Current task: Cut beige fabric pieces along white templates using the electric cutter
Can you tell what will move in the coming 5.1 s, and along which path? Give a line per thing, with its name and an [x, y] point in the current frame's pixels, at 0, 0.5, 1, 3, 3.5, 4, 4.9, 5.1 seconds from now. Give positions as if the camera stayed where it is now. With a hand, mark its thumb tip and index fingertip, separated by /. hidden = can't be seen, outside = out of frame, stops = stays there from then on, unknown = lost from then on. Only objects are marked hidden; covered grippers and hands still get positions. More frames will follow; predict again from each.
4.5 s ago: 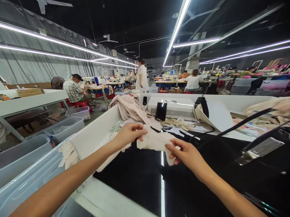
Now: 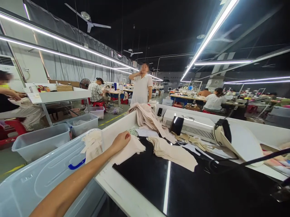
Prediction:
beige fabric piece: [130, 149] [130, 148] [147, 162] [147, 181] [155, 194] [163, 181] [173, 204] [178, 208]
black electric cutter: [281, 193] [281, 193] [281, 193] [281, 193] [281, 193] [281, 193] [281, 193] [266, 183]
left hand: [133, 137]/[130, 137] [135, 135]/[133, 136] [148, 151]/[145, 151] [158, 164]/[150, 166] [167, 186]/[163, 187] [145, 182]/[138, 181] [172, 204]/[174, 204] [177, 207]/[179, 210]

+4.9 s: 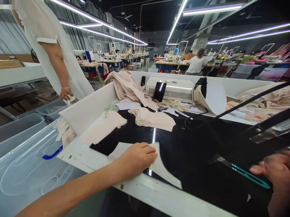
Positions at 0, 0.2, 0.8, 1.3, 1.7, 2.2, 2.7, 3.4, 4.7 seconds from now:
beige fabric piece: [152, 162] [156, 164] [155, 167] stops
black electric cutter: [265, 134] [244, 127] [204, 114] [206, 115] [205, 115] [205, 115] [208, 114] [206, 115] [200, 116]
left hand: [153, 160]/[154, 159] [156, 162]/[158, 162] [162, 159]/[163, 164] [162, 160]/[163, 163] [162, 160]/[164, 162] [161, 158]/[165, 160] [161, 159]/[164, 160] [162, 160]/[164, 159] [161, 161]/[162, 161]

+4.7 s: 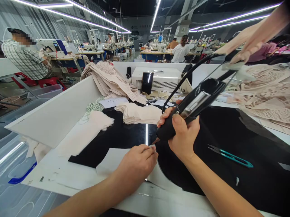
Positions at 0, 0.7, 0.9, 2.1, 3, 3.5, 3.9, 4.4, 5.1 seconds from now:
beige fabric piece: [146, 171] [124, 152] stops
black electric cutter: [191, 108] [230, 128] [231, 129] [233, 130] [237, 145] [231, 143] [216, 136] [204, 134] [220, 136]
left hand: [154, 158]/[155, 157] [153, 164]/[155, 160] [160, 174]/[157, 165] [156, 171]/[156, 165] [148, 171]/[150, 167] [148, 174]/[151, 169] stops
right hand: [170, 113]/[177, 108] [196, 132]/[202, 118] [199, 134]/[203, 119] [194, 133]/[202, 121] [200, 145]/[207, 128] [201, 144]/[209, 127] [190, 132]/[200, 120] [178, 134]/[190, 122] [190, 136]/[200, 123]

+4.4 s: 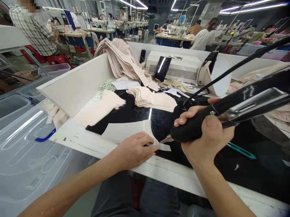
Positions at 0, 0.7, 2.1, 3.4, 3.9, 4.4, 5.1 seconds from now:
beige fabric piece: [134, 131] [134, 131] [135, 130] [138, 147] [137, 149] stops
black electric cutter: [227, 113] [242, 117] [252, 118] [229, 98] [227, 103] [228, 106] [224, 109]
left hand: [155, 151]/[157, 148] [154, 150]/[156, 148] [149, 145]/[152, 143] [150, 143]/[159, 135] [151, 145]/[161, 136] [152, 145]/[161, 134] [152, 149]/[166, 134]
right hand: [199, 111]/[210, 104] [210, 114]/[221, 106] [212, 117]/[222, 109] [207, 99]/[201, 101] [202, 105]/[199, 104] [198, 112]/[197, 107] [196, 115]/[193, 111]

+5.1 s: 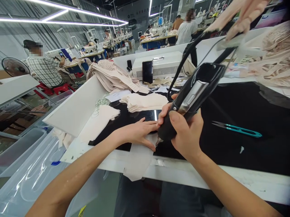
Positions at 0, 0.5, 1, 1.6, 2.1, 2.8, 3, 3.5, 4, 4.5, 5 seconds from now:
beige fabric piece: [140, 155] [148, 148] [143, 145] [145, 148] [146, 151] [145, 150] [144, 150] [144, 150] [144, 150] [143, 150] [145, 151]
black electric cutter: [191, 100] [203, 92] [199, 98] [208, 104] [202, 113] [183, 83] [175, 83] [173, 87] [179, 88] [186, 85] [187, 87]
left hand: [156, 151]/[166, 133] [147, 146]/[148, 148] [139, 133]/[147, 132] [146, 136]/[150, 133] [145, 136]/[150, 134] [146, 138]/[150, 136] [146, 137]/[150, 135] [146, 137]/[150, 135] [145, 138]/[149, 136] [146, 138]/[149, 135] [151, 143]/[152, 142]
right hand: [168, 112]/[172, 107] [171, 106]/[183, 100] [170, 110]/[180, 98] [178, 115]/[190, 101] [183, 117]/[193, 101] [159, 93]/[169, 89] [154, 94]/[163, 92] [151, 97]/[160, 95] [156, 99]/[164, 96] [160, 97]/[168, 98] [161, 100]/[170, 96]

